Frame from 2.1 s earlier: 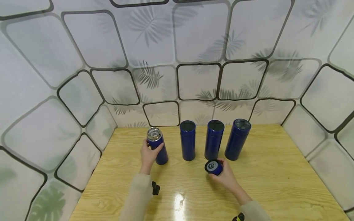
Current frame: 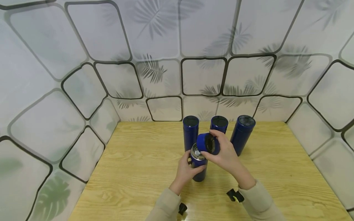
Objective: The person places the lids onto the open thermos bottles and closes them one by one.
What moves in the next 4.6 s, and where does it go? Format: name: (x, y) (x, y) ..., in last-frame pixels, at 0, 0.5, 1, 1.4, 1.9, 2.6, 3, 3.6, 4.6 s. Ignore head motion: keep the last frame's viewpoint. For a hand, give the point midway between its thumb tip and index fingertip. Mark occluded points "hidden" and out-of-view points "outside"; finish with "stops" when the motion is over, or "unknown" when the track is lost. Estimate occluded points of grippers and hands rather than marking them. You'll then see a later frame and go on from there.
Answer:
blue thermos lid: (207, 143) (201, 146) (199, 149) stops
right hand: (206, 142) (199, 144) (195, 146) (194, 147) (200, 147) stops

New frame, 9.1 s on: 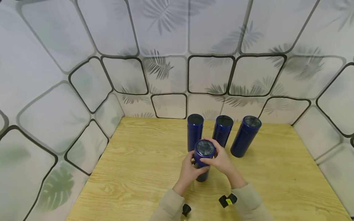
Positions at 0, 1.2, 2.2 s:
blue thermos bottle: (203, 166) (190, 157) (169, 139)
blue thermos lid: (205, 150) (189, 142) (166, 124)
left hand: (204, 158) (191, 150) (169, 132)
right hand: (202, 148) (208, 154) (213, 160)

